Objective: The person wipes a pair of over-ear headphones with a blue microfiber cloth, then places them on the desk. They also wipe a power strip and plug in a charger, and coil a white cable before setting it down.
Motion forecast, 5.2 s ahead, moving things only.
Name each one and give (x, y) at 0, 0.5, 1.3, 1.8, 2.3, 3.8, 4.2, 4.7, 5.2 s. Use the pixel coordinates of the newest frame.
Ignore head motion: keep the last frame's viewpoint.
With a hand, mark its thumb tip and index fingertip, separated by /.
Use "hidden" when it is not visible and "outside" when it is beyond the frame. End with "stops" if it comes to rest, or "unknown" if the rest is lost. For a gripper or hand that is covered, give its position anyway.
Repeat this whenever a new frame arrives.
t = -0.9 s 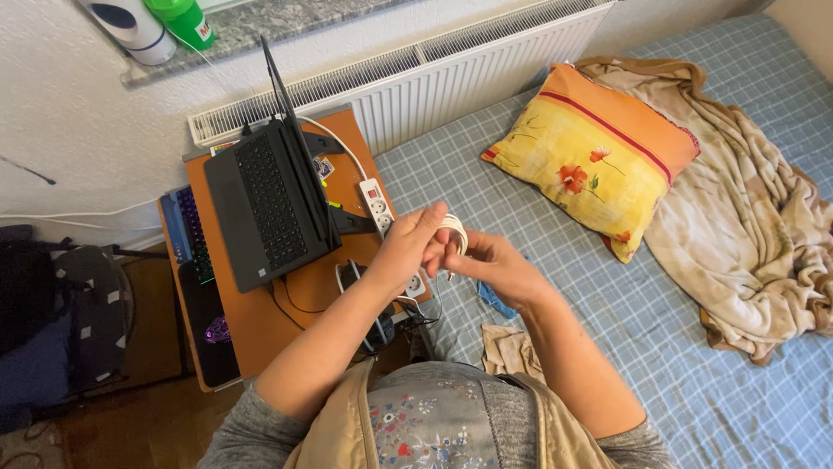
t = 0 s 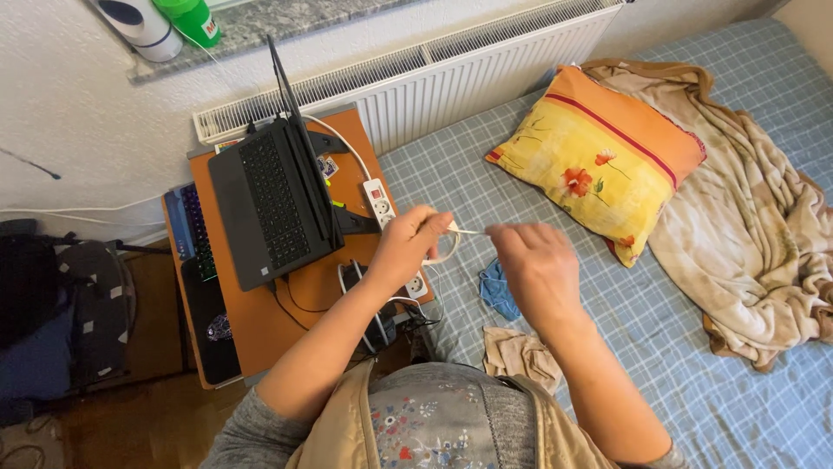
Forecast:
coiled white cable: (445, 240) (447, 241) (453, 242) (421, 222) (373, 177) (348, 205) stops
blue microfiber cloth: (497, 290) (497, 290) (497, 290) (497, 290) (497, 290) (497, 290) (497, 290) (506, 245) (504, 258)
left hand: (451, 217)/(446, 235) (436, 207)/(442, 227) (458, 226)/(445, 225) (409, 202)/(414, 212) (371, 232)/(369, 234) (296, 259)/(307, 260) (284, 244)/(298, 251) (244, 244)/(256, 258) (279, 247)/(287, 258)
right hand: (496, 241)/(492, 234) (467, 223)/(453, 227) (442, 266)/(452, 257) (435, 227)/(434, 219) (384, 171)/(388, 171) (354, 207)/(355, 191) (391, 166)/(392, 160) (488, 280)/(487, 275) (489, 297)/(495, 293)

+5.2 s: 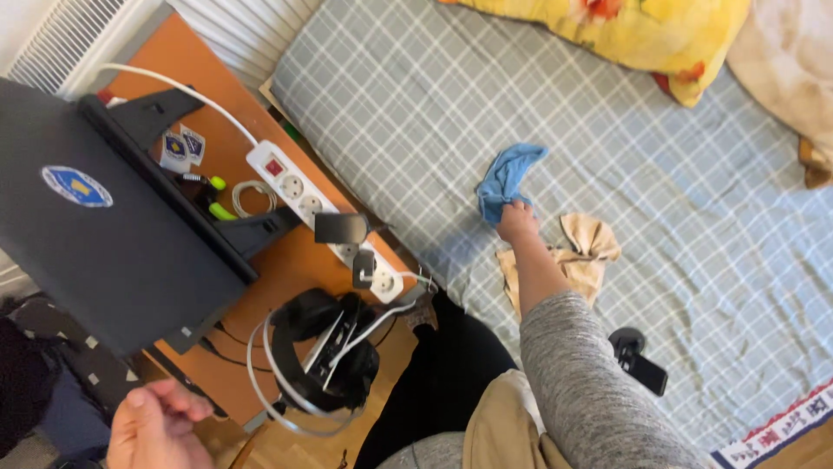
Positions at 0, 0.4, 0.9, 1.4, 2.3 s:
blue microfiber cloth: (506, 181) (487, 246) outside (534, 439) outside
black phone holder with round base: (638, 361) (638, 361) (638, 361) (636, 348) (570, 407)
left hand: (138, 394)/(169, 388) outside/(238, 464) (456, 454)/(474, 404) (519, 434)/(491, 390) outside
right hand: (497, 222)/(504, 210) (494, 263)/(501, 262) (507, 453)/(512, 431) (653, 378)/(687, 369) outside

